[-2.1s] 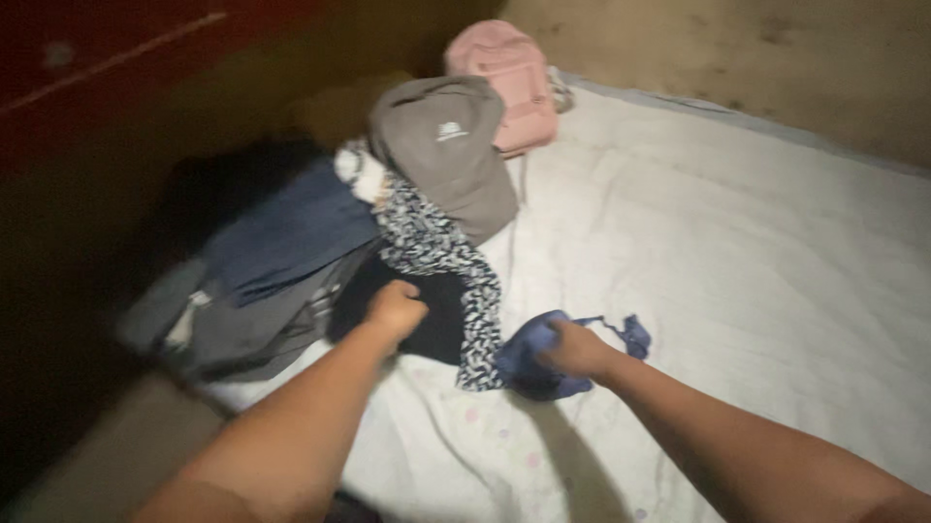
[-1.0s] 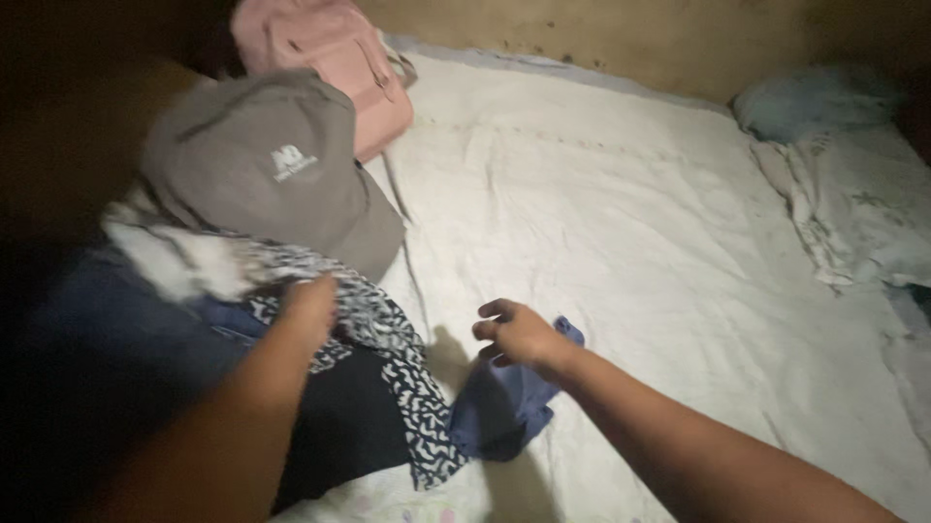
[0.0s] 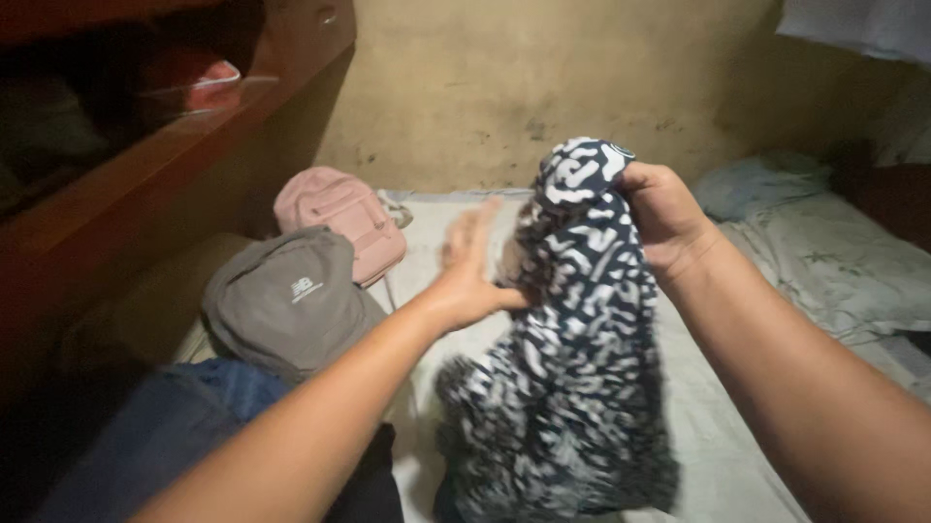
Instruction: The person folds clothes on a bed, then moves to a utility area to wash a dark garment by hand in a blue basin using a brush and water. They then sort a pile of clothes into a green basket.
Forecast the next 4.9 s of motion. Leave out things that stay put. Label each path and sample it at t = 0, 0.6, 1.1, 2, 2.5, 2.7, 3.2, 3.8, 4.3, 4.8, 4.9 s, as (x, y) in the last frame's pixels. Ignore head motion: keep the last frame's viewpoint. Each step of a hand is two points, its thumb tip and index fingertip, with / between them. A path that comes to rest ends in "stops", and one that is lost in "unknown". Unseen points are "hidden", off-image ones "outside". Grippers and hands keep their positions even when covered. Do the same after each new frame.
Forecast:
black-and-white patterned pants: (575, 349) (582, 368) (567, 346) (568, 328) (521, 357) (523, 352) (570, 239) (499, 347) (537, 197) (433, 296) (425, 310)
left hand: (523, 305)/(487, 212) (584, 236)/(577, 211) (492, 201)/(545, 234) (502, 180)/(507, 170) (529, 209)/(526, 205) (525, 198)/(523, 194) (568, 324)/(571, 271) (514, 177)/(534, 203) (431, 222)/(428, 246) (339, 251)/(425, 243) (301, 269)/(411, 263)
right hand: (604, 180)/(569, 180) (622, 247)/(614, 201) (586, 183)/(566, 182) (645, 184)/(624, 162) (527, 210)/(517, 209) (530, 221)/(511, 209) (612, 15)/(584, 25) (575, 259)/(501, 271) (566, 126)/(541, 138) (466, 225)/(436, 244) (461, 244)/(431, 263)

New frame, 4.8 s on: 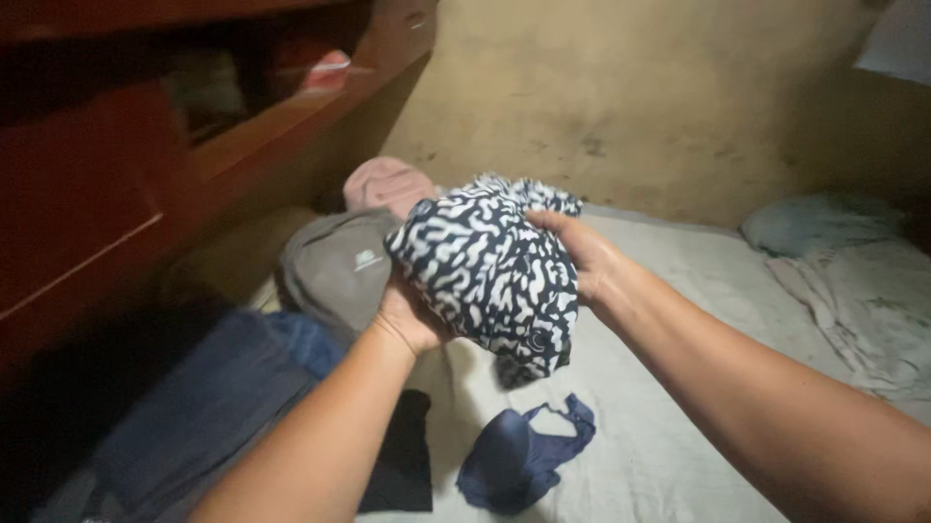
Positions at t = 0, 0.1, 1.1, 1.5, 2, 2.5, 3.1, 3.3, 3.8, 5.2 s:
black-and-white patterned pants: (487, 273) (479, 284) (178, 394) (198, 391) stops
folded black garment: (400, 453) (400, 453) (400, 453) (400, 453) (400, 453) (358, 469) (367, 470) (355, 471) (357, 464) (164, 388)
left hand: (412, 221)/(486, 225) (380, 231)/(472, 240) (163, 362)/(150, 372) (218, 377)/(156, 379) (331, 442)/(325, 447) (331, 489)/outside (346, 471)/(342, 468) (334, 471)/(336, 484) (347, 461)/(346, 470) (329, 364)/(329, 370)
right hand: (523, 216)/(493, 230) (516, 234)/(486, 248) (419, 342)/(416, 362) (410, 342)/(404, 358) (434, 356)/(427, 370) (475, 398)/(468, 411) (481, 418)/(474, 431) (486, 422)/(478, 435) (492, 410)/(484, 422) (420, 351)/(411, 360)

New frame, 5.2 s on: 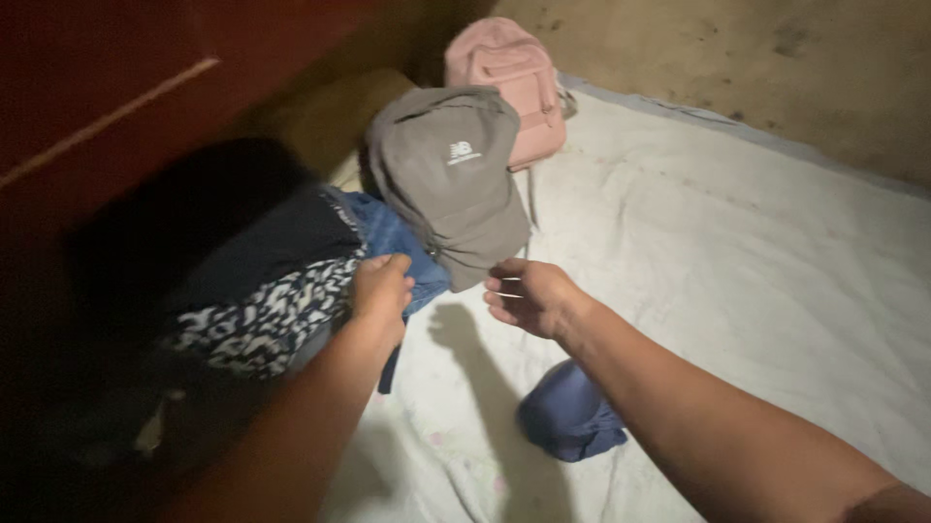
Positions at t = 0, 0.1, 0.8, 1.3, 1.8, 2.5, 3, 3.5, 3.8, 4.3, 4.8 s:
blue denim shorts: (390, 244) (390, 244) (396, 274) (398, 265) (491, 303) (432, 214) (243, 232) (244, 247) stops
blue bra: (570, 414) (570, 414) (570, 414) (570, 414) (570, 414) (570, 414) (570, 414) (570, 414) (570, 414) (565, 415) (550, 366)
left hand: (406, 257)/(405, 263) (417, 250)/(410, 267) (400, 239)/(358, 207) (392, 267)/(385, 241) (520, 266)/(511, 235) (426, 206)/(434, 205) (197, 243)/(204, 250) (346, 252)/(346, 264) (455, 317)/(453, 318) (459, 395)/(458, 394) (448, 398)/(448, 400)
right hand: (504, 266)/(493, 273) (501, 267)/(491, 274) (531, 272)/(519, 281) (518, 283)/(508, 290) (511, 327)/(538, 275) (439, 279)/(446, 219) (440, 285)/(454, 248) (550, 272)/(548, 270) (662, 336)/(658, 341) (572, 385)/(565, 405) (562, 368)/(555, 380)

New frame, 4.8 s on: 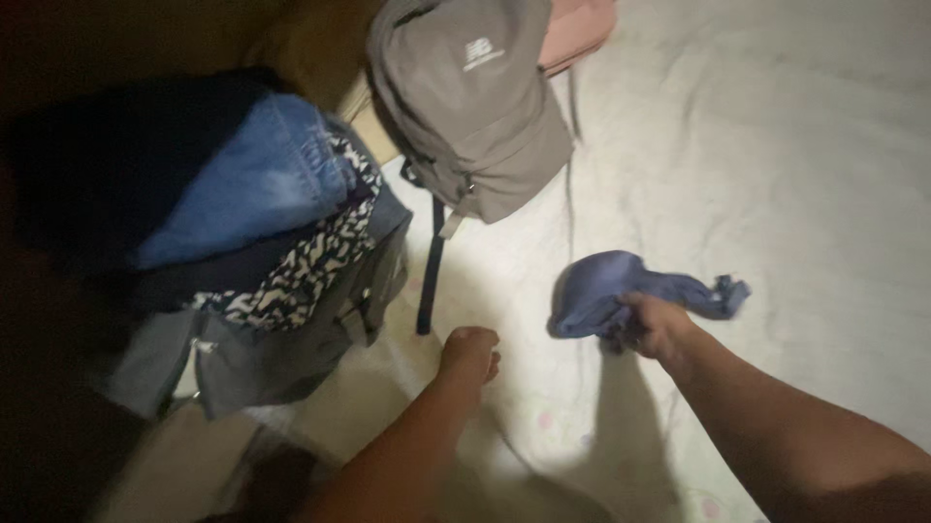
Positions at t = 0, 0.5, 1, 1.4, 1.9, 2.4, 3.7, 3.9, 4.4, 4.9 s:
blue bra: (604, 295) (570, 278) (351, 91) (310, 103) (305, 102) (305, 102) hidden hidden hidden hidden
left hand: (495, 334)/(495, 335) (588, 292)/(569, 211) (330, 68)/(319, 61) (280, 99)/(264, 114) (380, 137)/(322, 108) (706, 268)/(702, 243) outside outside outside outside
right hand: (619, 296)/(610, 309) (604, 245)/(579, 233) (540, 134)/(547, 130) (479, 158)/(492, 144) (512, 147)/(523, 145) (809, 242)/(797, 246) outside outside outside outside

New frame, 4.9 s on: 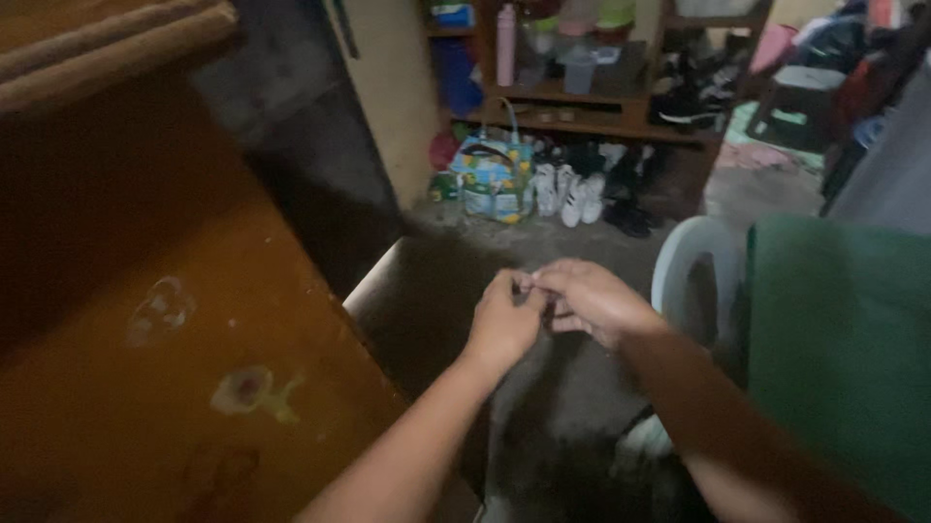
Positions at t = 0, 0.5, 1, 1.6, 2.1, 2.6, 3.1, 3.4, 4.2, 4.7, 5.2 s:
left hand: (536, 288)/(524, 282) (565, 189)/(554, 188) (604, 107)/(599, 108) (686, 52)/(687, 55) (746, 3)/(745, 5) outside outside outside outside outside outside
right hand: (539, 277)/(529, 283) (568, 183)/(562, 190) (621, 94)/(613, 110) (707, 33)/(700, 45) outside outside outside outside outside outside outside

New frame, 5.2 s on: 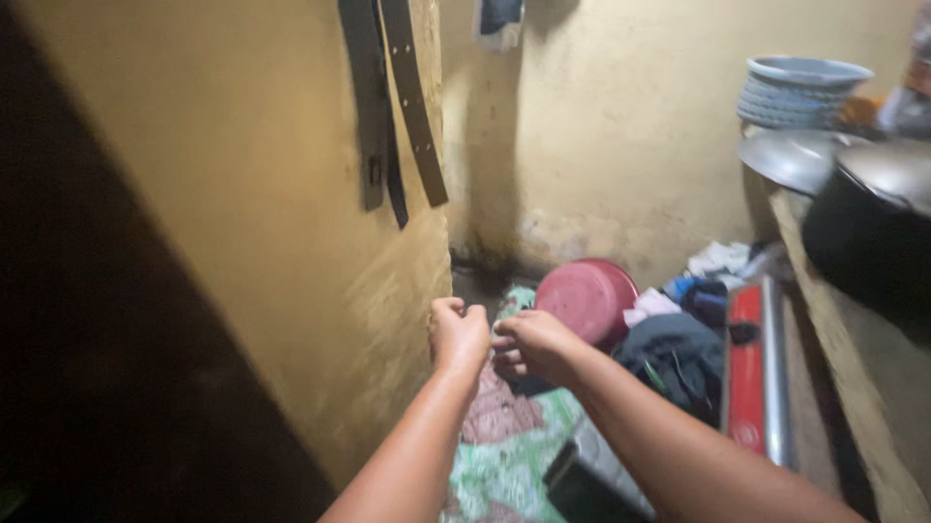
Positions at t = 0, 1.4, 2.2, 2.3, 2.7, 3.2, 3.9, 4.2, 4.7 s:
left hand: (474, 310)/(456, 307) (486, 121)/(474, 127) (396, 136)/(385, 146) (385, 140)/(374, 149) (340, 152)/(332, 159) (322, 184)/(316, 189) (325, 271)/(318, 279) (320, 322)/(315, 330) (316, 326)/(318, 329)
right hand: (498, 328)/(495, 330) (505, 121)/(501, 126) (409, 117)/(407, 122) (398, 119)/(397, 125) (360, 130)/(360, 137) (343, 155)/(344, 161) (341, 250)/(344, 253) (334, 280)/(335, 284) (337, 291)/(341, 292)

